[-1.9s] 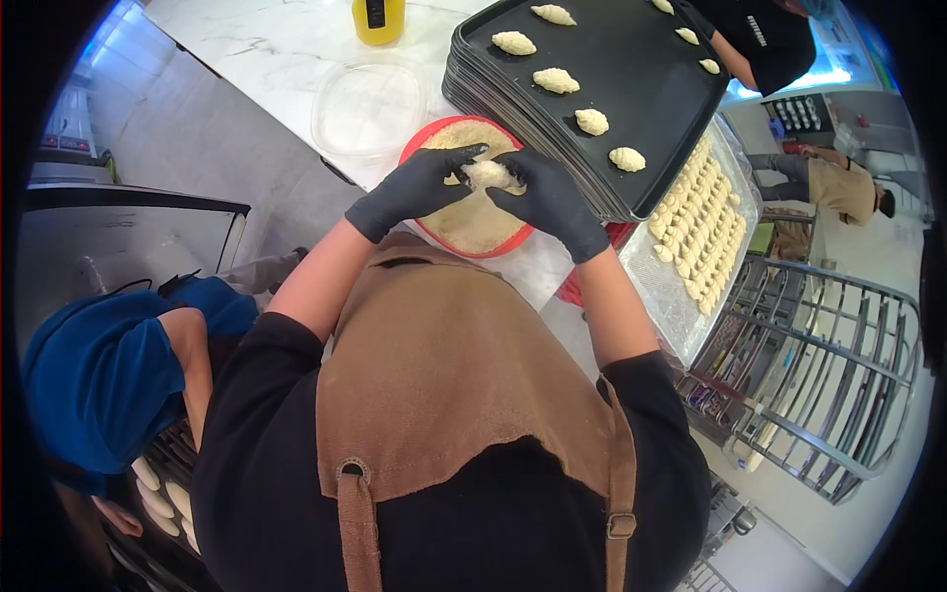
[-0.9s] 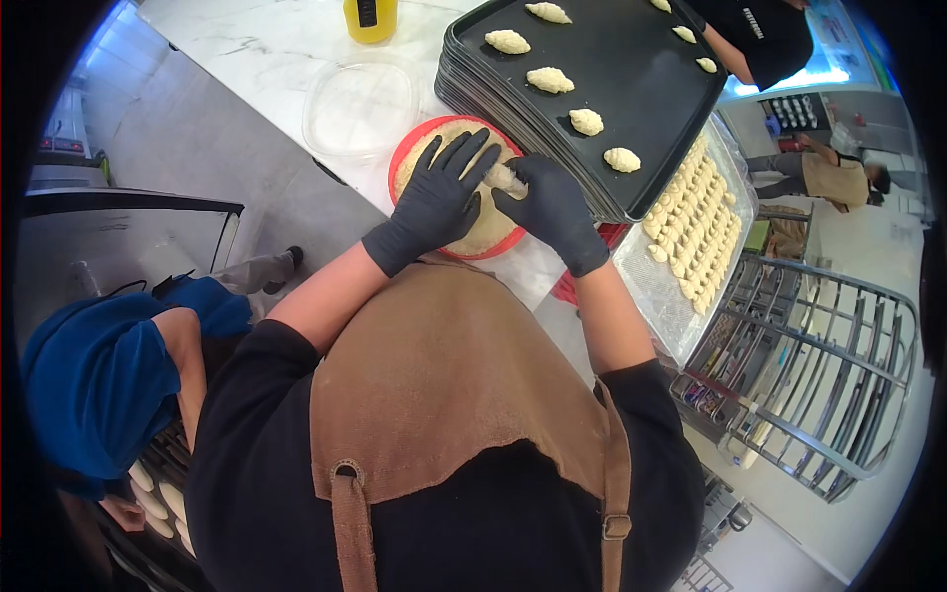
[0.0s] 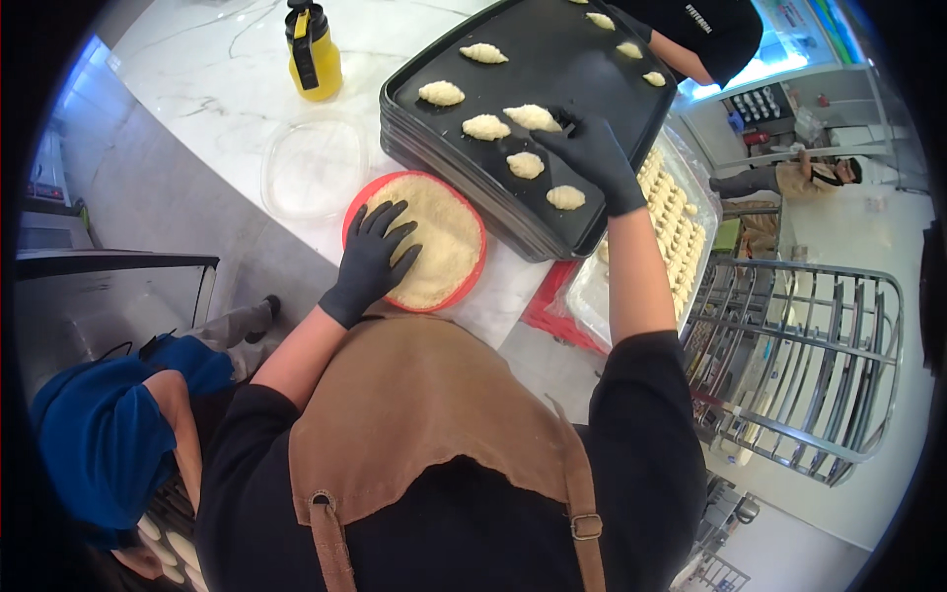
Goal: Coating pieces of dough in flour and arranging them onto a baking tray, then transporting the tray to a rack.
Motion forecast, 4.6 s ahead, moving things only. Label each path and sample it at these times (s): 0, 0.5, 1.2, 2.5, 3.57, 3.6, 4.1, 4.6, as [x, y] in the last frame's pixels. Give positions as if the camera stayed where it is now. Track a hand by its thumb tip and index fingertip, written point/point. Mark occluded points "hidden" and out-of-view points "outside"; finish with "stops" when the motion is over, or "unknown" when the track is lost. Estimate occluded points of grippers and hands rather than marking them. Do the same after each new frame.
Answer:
rolled croissant dough piece: [531, 117] [522, 88] stops
rolled croissant dough piece: hidden hidden hidden [622, 296] hidden hidden hidden [438, 248]
left hand: [412, 250]/[412, 228] [411, 251]/[411, 223] [384, 230]/[393, 211] [392, 234]/[400, 216] [384, 209]/[400, 194] [384, 208]/[400, 193] [384, 203]/[395, 183] [379, 205]/[381, 172]
right hand: [536, 136]/[535, 111] [532, 99]/[537, 81] [573, 272]/[579, 261] [616, 301]/[623, 289] [421, 263]/[425, 235] [423, 268]/[425, 239] [415, 265]/[418, 238] [427, 253]/[433, 231]

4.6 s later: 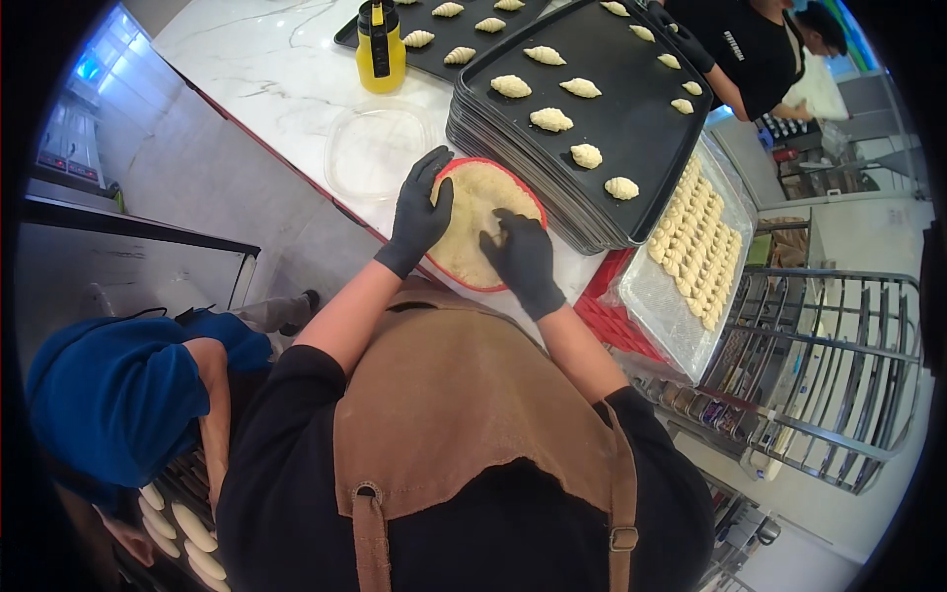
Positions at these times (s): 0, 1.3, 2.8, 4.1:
rolled croissant dough piece: [499, 232] [482, 214] [488, 203] [618, 144]
left hand: [445, 186]/[449, 155] [476, 231]/[471, 207] [478, 218]/[483, 192] [468, 231]/[478, 204]
right hand: [488, 237]/[495, 216] [502, 224]/[507, 202] [493, 221]/[494, 195] [615, 159]/[620, 141]

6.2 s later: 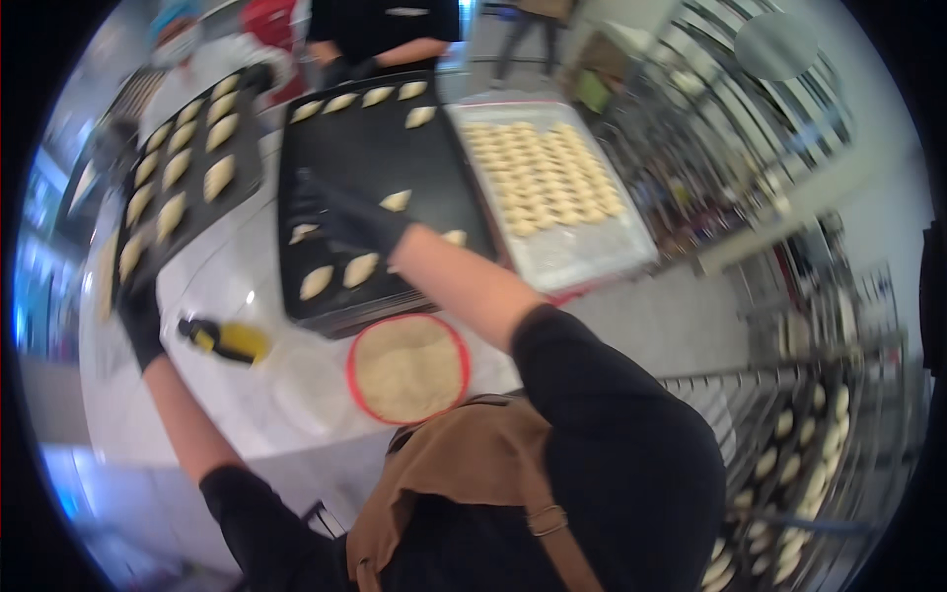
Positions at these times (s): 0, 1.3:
black baking tray with twelve croissants: [184, 166] [372, 148]
left hand: [141, 273]/[135, 251] [254, 331]/[243, 286]
right hand: [314, 180]/[294, 200] [528, 233]/[504, 220]

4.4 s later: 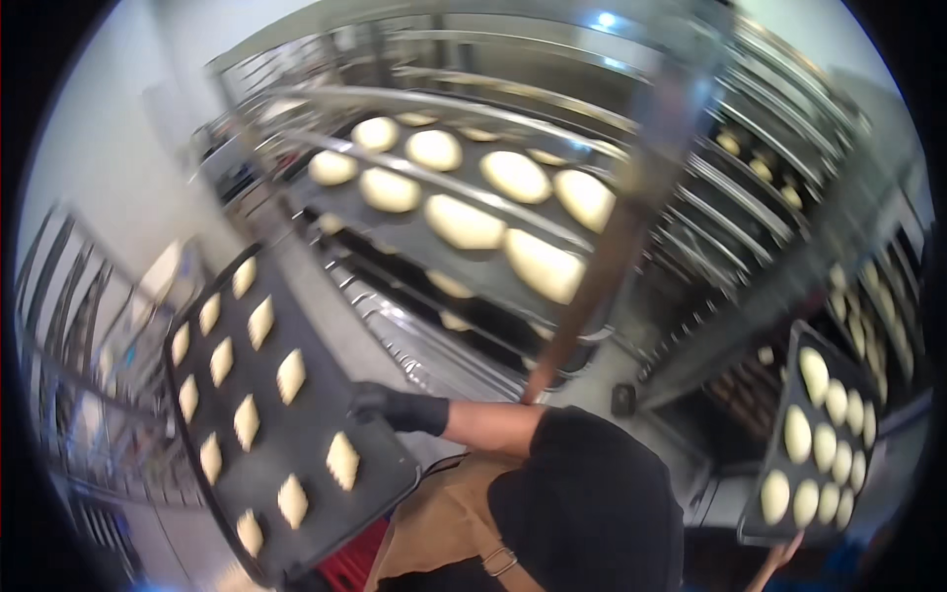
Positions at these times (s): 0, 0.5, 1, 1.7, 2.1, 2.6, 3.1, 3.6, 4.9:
black baking tray with twelve croissants: [259, 414] [265, 400] [257, 407] [260, 397] [260, 399] [257, 408] [254, 422] [255, 436] [248, 456]
left hand: [281, 563]/[263, 522] [267, 506]/[271, 484] [291, 552]/[279, 530] [277, 525]/[268, 505] [263, 514]/[253, 491] [250, 506]/[245, 480] [255, 505]/[248, 477] [250, 507]/[240, 478] [295, 515]/[313, 490]
right hand: [349, 409]/[335, 403] [345, 399]/[333, 399] [383, 384]/[374, 382] [372, 384]/[366, 384] [360, 396]/[351, 392] [366, 414]/[361, 408] [368, 412]/[366, 407] [355, 418]/[353, 408] [409, 502]/[389, 501]

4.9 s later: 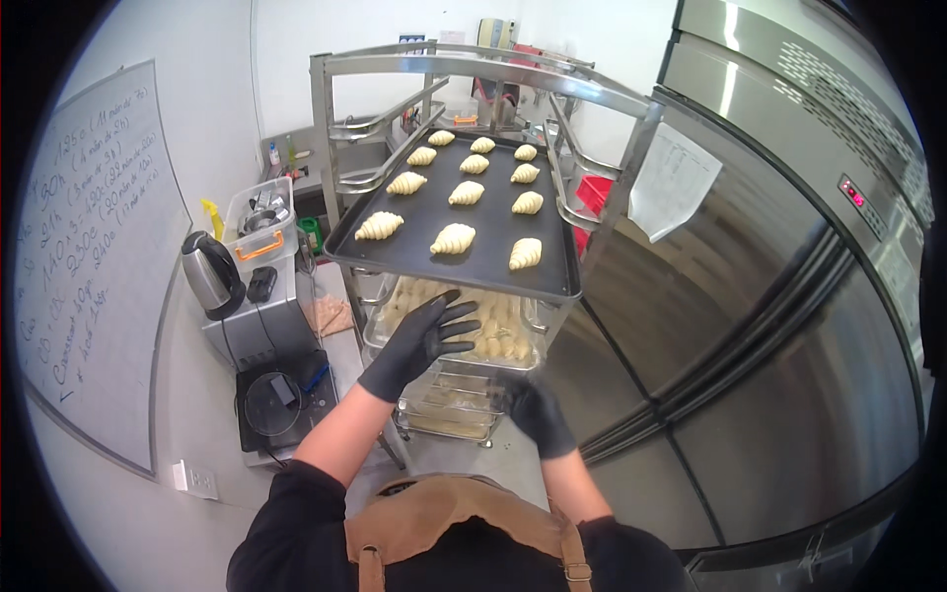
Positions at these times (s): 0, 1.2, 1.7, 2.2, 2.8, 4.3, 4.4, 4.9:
left hand: [432, 294]/[458, 294] [521, 569]/[494, 577] outside unknown
right hand: [526, 375]/[499, 371] outside unknown

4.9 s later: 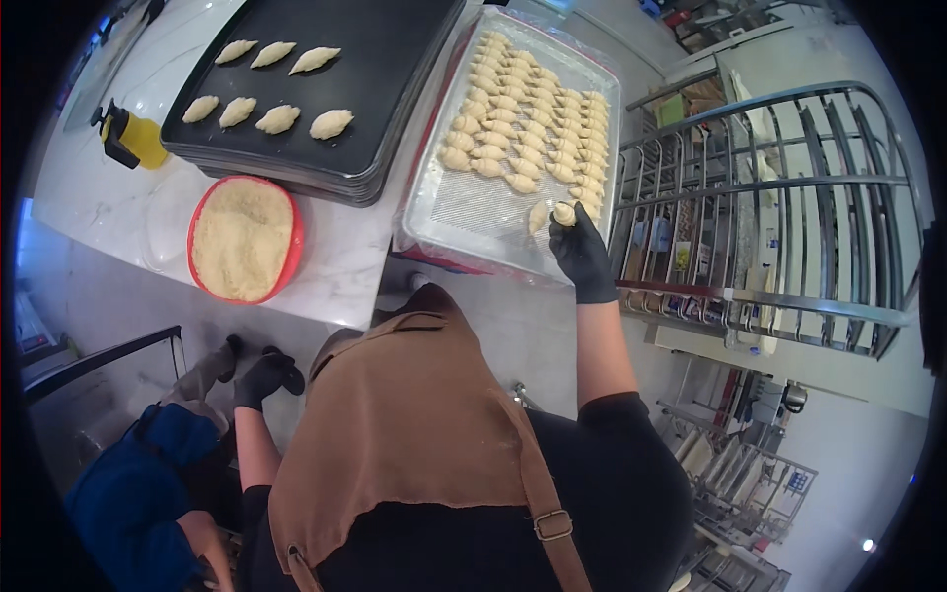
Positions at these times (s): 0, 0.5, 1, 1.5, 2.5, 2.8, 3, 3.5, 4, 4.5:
rolled croissant dough piece: [564, 215] [429, 225] [243, 220] [243, 226] [242, 237] [246, 223] [245, 224] [239, 246] [224, 249] [241, 270]
left hand: [289, 366]/[292, 365] [282, 307]/[289, 289] [172, 280]/[168, 267] [160, 238]/[160, 223] [185, 229]/[182, 206] [211, 246]/[210, 196] [227, 251]/[213, 200] [237, 265]/[230, 230] [230, 268]/[225, 243] [241, 293]/[235, 263]
right hand: [576, 205]/[558, 203] [448, 221]/[422, 209] [234, 232]/[232, 212] [241, 266]/[230, 226] [247, 249]/[242, 233] [248, 203]/[245, 215] [251, 204]/[244, 218] [244, 215]/[243, 229] [236, 260]/[218, 227] [253, 276]/[237, 259]

